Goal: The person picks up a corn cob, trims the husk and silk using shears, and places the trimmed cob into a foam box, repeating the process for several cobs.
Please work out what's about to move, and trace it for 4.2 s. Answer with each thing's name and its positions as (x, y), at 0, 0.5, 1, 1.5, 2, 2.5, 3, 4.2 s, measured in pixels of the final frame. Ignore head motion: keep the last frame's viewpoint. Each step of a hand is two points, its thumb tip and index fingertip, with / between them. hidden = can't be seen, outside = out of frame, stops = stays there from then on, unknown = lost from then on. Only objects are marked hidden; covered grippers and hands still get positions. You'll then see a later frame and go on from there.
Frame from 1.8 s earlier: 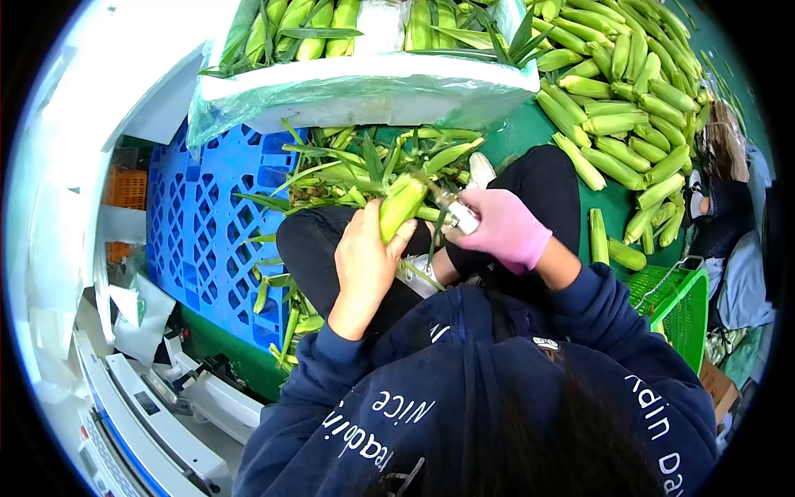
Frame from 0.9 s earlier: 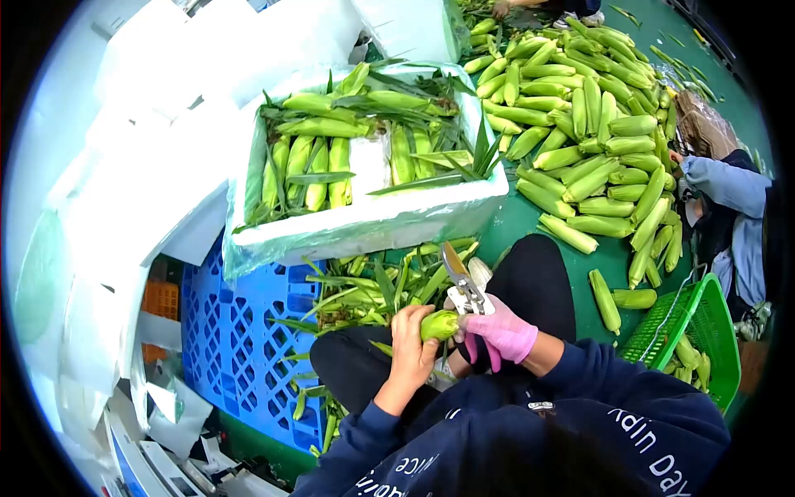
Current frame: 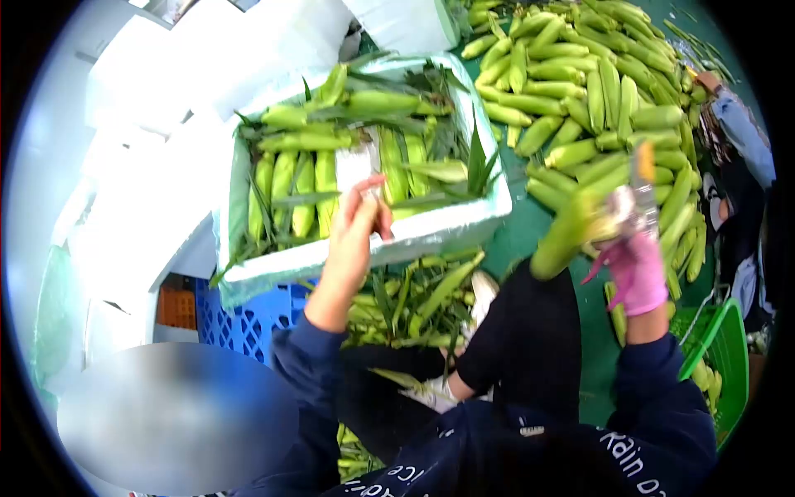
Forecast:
pink-handled pruning shears: (636, 214) (554, 247) (520, 311) (418, 383) (426, 399) (404, 376) (457, 396) (473, 358)
green corn cob: (383, 102) (400, 107) (318, 257) (376, 403) (310, 368) (324, 367) (360, 383) (441, 377)
left hand: (377, 197)/(384, 179) (391, 120)/(398, 93) (280, 207)/(328, 204) (372, 386)/(376, 366) (264, 372)/(269, 358) (276, 390)/(283, 369) (317, 362)/(350, 349) (410, 385)/(424, 371)
right hand: (623, 221)/(615, 189) (543, 253)/(536, 240) (503, 331)/(495, 304) (412, 399)/(403, 364) (422, 426)/(414, 407) (386, 392)/(396, 364) (453, 417)/(447, 403) (461, 382)/(453, 363)

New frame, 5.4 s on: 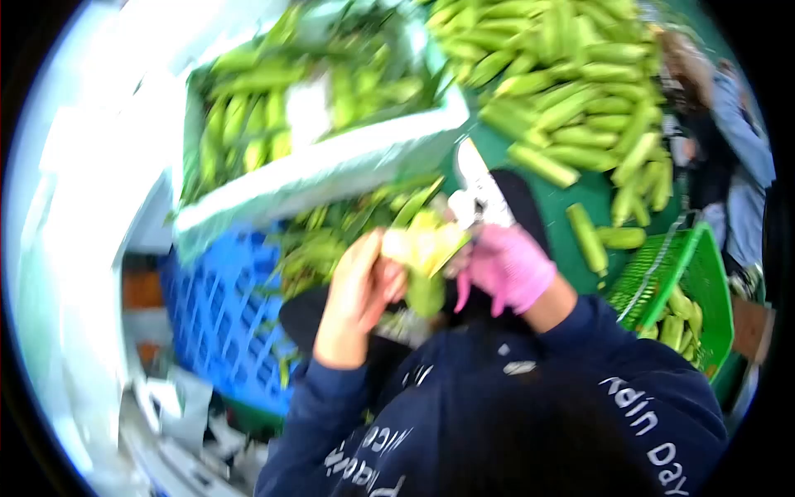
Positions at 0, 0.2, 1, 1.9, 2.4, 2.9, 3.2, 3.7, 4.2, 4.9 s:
pink-handled pruning shears: (481, 205) (589, 115) (529, 202) (417, 290) (419, 315) (399, 307) (375, 296) (384, 275) (390, 276) (406, 317)
green corn cob: (425, 258) (534, 132) hidden hidden hidden hidden hidden hidden hidden hidden
green corn cob: hidden (250, 31) (284, 24) (313, 353) (309, 351) (266, 307) (226, 323) (249, 320) (291, 334) (311, 353)
left hand: (373, 231)/(389, 252) (320, 175)/(332, 187) (270, 56)/(262, 32) (343, 324)/(373, 308) (343, 352)/(370, 317) (249, 284)/(266, 268) (238, 319)/(245, 281) (253, 331)/(265, 287) (293, 302)/(325, 278) (304, 311)/(345, 284)
right hand: (468, 230)/(443, 220) (571, 126)/(562, 114) (514, 217)/(507, 195) (425, 323)/(406, 283) (427, 353)/(401, 322) (398, 337)/(385, 302) (363, 325)/(362, 302) (369, 303)/(371, 263) (389, 310)/(377, 289) (402, 344)/(398, 334)

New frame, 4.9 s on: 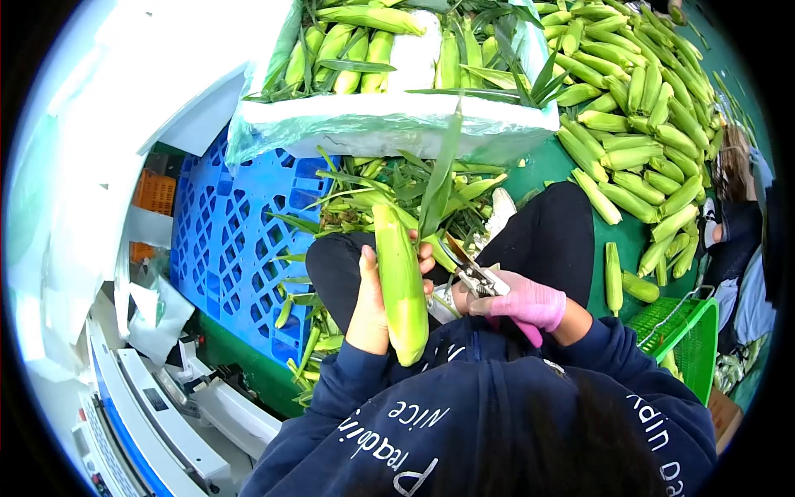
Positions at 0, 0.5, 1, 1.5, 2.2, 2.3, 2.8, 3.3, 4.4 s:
pink-handled pruning shears: (479, 281) (504, 221) (465, 222) (483, 268) (567, 210) (576, 211) (623, 177) (676, 122) (474, 256)
green corn cob: (401, 283) (378, 265) (392, 271) (455, 288) (518, 216) (522, 216) (570, 189) (698, 103) hidden
green corn cob: (370, 19) (370, 19) (370, 19) (370, 19) (370, 19) (370, 19) (370, 19) (386, 16) (384, 234)
husk strip with long dark leaf: (434, 224) (457, 220) (397, 199) stops
left hand: (369, 246)/(415, 234) (333, 233)/(370, 222) (402, 303)/(392, 244) (460, 307)/(455, 273) (500, 217)/(499, 185) (503, 216)/(495, 182) (529, 167)/(528, 151) (372, 18)/(378, 5) (401, 270)/(370, 228)
right hand: (471, 305)/(463, 297) (479, 233)/(472, 227) (432, 252)/(429, 241) (483, 290)/(478, 268) (546, 227)/(530, 202) (555, 223)/(539, 208) (622, 187)/(610, 194) (678, 124)/(669, 118) (465, 286)/(461, 244)

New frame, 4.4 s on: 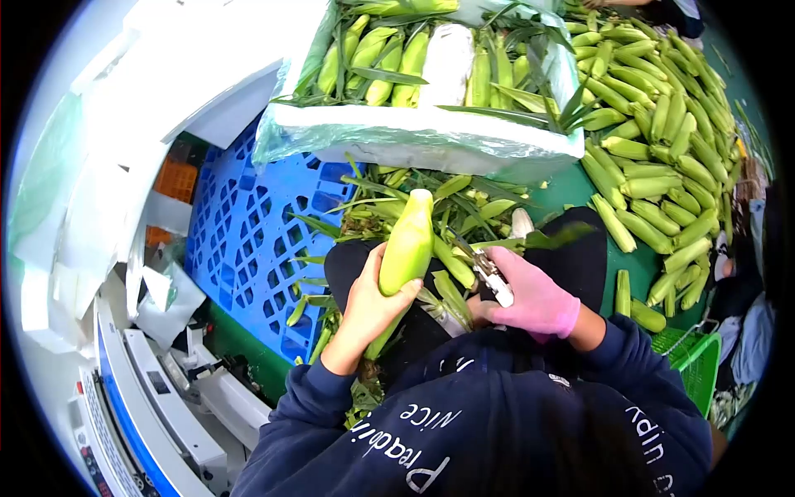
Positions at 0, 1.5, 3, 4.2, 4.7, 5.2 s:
pink-handled pruning shears: (492, 278) (510, 232) (501, 272) (538, 241) (587, 247) (735, 175)
green corn cob: (406, 248) (478, 292) (427, 291) (499, 235) (539, 250) (729, 140)
left hand: (420, 285)/(393, 242) (445, 321)/(488, 265) (452, 301)/(447, 258) (501, 251)/(486, 253) (496, 229)/(503, 229) (435, 34)/(432, 34)
right hand: (480, 307)/(480, 265) (502, 243)/(481, 257) (491, 300)/(482, 285) (513, 254)/(511, 248) (587, 251)/(590, 270) (733, 184)/(724, 164)

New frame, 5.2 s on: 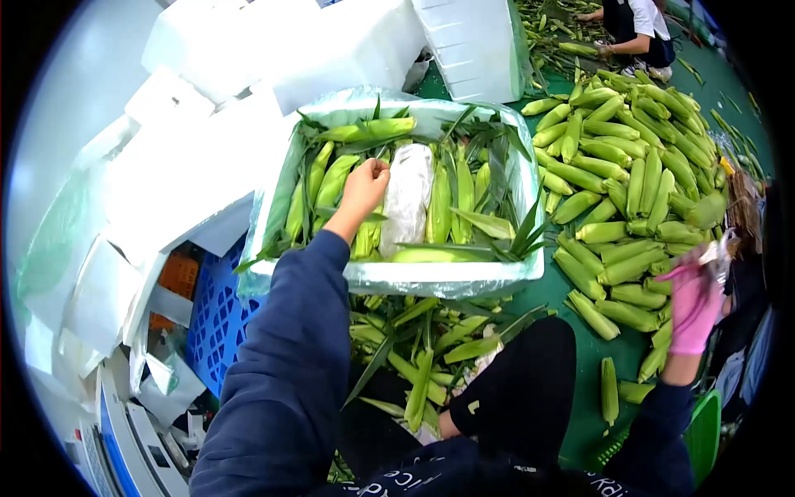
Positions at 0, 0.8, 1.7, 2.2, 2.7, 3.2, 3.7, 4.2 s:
pink-handled pruning shears: (713, 255) (551, 357) (549, 355) (549, 365) (454, 416) (437, 410) (424, 432) (414, 410)
green corn cob: hidden hidden (346, 182) (351, 164) (379, 398) (383, 411) (334, 354) (367, 370)
left hand: (385, 172)/(384, 169) (424, 154)/(422, 148) (369, 169)/(358, 170) (369, 162)/(348, 144) (395, 379)/(390, 341) (399, 414)/(395, 388) (271, 357)/(287, 350) (310, 380)/(330, 373)
right hand: (710, 268)/(700, 245) (548, 366)/(529, 360) (552, 369)/(526, 358) (552, 377)/(530, 363) (436, 443)/(440, 403) (434, 427)/(439, 406) (412, 448)/(422, 421) (400, 432)/(416, 391)

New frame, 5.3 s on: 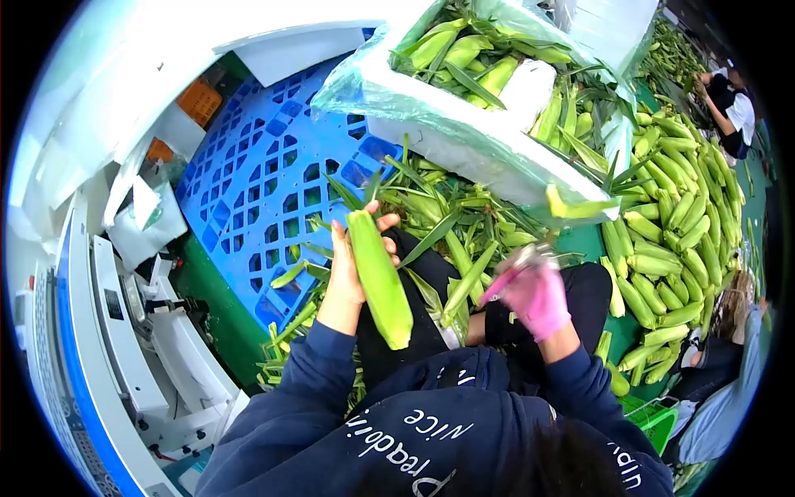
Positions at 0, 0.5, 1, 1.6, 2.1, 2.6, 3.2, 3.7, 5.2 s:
pink-handled pruning shears: (527, 261) (596, 274) (728, 287) (644, 301) (587, 248) (541, 290) (540, 272) (574, 270) (546, 282)
green corn cob: (379, 278) (563, 289) (723, 274) hidden hidden hidden hidden hidden hidden
green corn cob: (532, 48) (532, 48) (532, 48) (559, 72) (531, 207) (484, 285) (474, 228) (431, 240) (370, 291)
husk strip with long dark leaf: hidden hidden hidden hidden hidden hidden (465, 300) (541, 265) hidden
left hand: (338, 219)/(375, 203) (537, 242)/(540, 217) (555, 74)/(560, 69) (538, 86)/(521, 69) (505, 259)/(493, 210) (453, 338)/(457, 286) (437, 250)/(437, 231) (398, 247)/(409, 242) (365, 242)/(407, 250)
right hand: (535, 261)/(522, 260) (579, 280)/(574, 259) (726, 273)/(731, 278) (632, 300)/(641, 291) (578, 273)/(577, 234) (533, 313)/(534, 302) (523, 285)/(520, 276) (552, 280)/(550, 273) (544, 285)/(548, 261)

